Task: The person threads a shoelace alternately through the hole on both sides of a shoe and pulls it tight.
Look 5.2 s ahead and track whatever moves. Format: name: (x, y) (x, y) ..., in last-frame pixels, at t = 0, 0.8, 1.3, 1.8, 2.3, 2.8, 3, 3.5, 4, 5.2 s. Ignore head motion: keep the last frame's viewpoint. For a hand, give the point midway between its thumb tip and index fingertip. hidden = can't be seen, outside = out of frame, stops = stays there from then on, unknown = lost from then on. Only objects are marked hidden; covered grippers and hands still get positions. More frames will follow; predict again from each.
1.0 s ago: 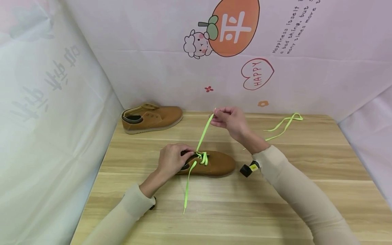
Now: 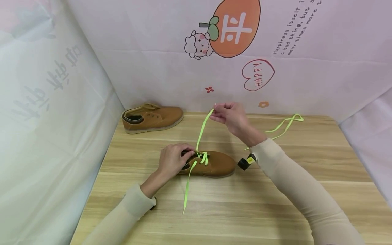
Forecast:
brown leather shoe: (200, 167) (200, 167) (201, 167) (201, 166) (200, 167) (200, 166) (201, 166) (208, 152) (217, 133) (223, 120)
neon green shoelace: (204, 158) (204, 158) (204, 159) (204, 159) (204, 159) (205, 159) (205, 159) (212, 144) (222, 126) (228, 112)
left hand: (198, 152) (198, 151) (198, 152) (187, 148) (181, 161) (183, 165) (184, 164) (191, 151) (201, 133) (210, 118)
right hand: (217, 108) (209, 139) (216, 138) (227, 149) (227, 165) (224, 165) (224, 165) (232, 150) (239, 132) (243, 120)

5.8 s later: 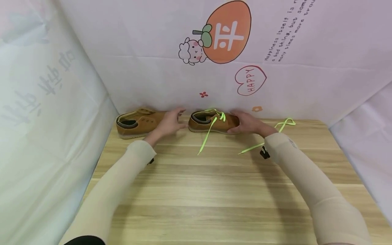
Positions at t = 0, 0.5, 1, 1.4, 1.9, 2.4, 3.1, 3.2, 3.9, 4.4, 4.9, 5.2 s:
brown leather shoe: (146, 124) (146, 124) (146, 124) (147, 124) (147, 124) (147, 124) (145, 127) (146, 128) (167, 135) (185, 148) (192, 163) (194, 167)
left hand: (191, 117) (165, 112) (136, 113) (130, 118) (130, 123) (133, 125) (130, 126) (129, 127) (146, 135) (163, 146) (173, 161) (176, 165)
right hand: (233, 122) (209, 116) (181, 122) (173, 122) (173, 120) (173, 120) (172, 123) (173, 124) (195, 135) (214, 149) (222, 164) (223, 167)

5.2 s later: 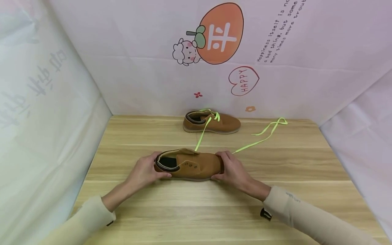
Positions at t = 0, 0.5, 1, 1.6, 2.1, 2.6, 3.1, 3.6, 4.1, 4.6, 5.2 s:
neon green shoelace: (273, 130) (273, 130) (273, 130) (273, 130) (272, 130) (270, 130) (264, 137) (256, 147) (250, 156) (249, 158) (247, 160)
left hand: (171, 165) (172, 165) (175, 158) (187, 164) (195, 164) (198, 167) stops
right hand: (218, 166) (222, 164) (236, 155) (241, 153) (241, 153) (241, 152) (232, 157) (220, 168) (211, 175) (207, 177) (203, 175)

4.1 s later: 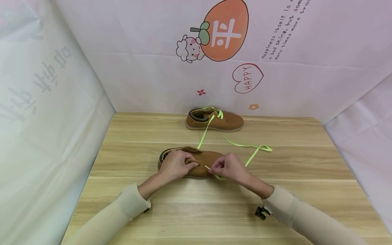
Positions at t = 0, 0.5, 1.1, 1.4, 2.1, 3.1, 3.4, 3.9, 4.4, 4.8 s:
neon green shoelace: (254, 154) (252, 156) (251, 158) (251, 158) (251, 158) (250, 157) (250, 157) (248, 158) (225, 172) (211, 177)
right hand: (214, 173) (210, 175) (206, 173) (205, 172) (205, 170) (204, 169) (202, 169) (203, 162) (215, 147) (225, 138)

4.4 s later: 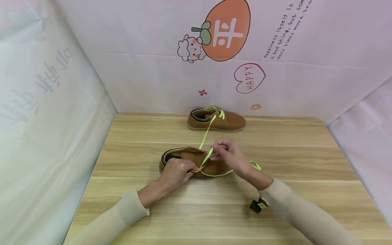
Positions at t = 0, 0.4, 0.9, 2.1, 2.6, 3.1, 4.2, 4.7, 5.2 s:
neon green shoelace: (227, 173) (213, 177) (208, 177) (204, 164) (205, 160) (205, 157) (201, 168) stops
left hand: (198, 171) (199, 171) (199, 170) (199, 170) (201, 168) (198, 145) (203, 147) stops
right hand: (216, 147) (227, 139) (233, 132) (258, 102) (258, 103) (251, 109) (221, 149) (213, 153) (210, 153)

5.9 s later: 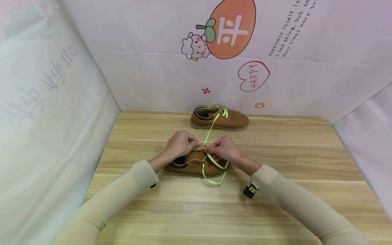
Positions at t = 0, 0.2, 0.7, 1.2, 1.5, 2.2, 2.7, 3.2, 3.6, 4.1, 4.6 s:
neon green shoelace: (204, 167) (204, 167) (204, 167) (204, 167) (204, 167) (204, 167) (206, 159) (205, 157) (203, 156) (204, 154) (206, 149)
right hand: (211, 153) (210, 152) (210, 148) (208, 147) (208, 149) (207, 150) (213, 137) (235, 118) (254, 104) (266, 99) (279, 97)

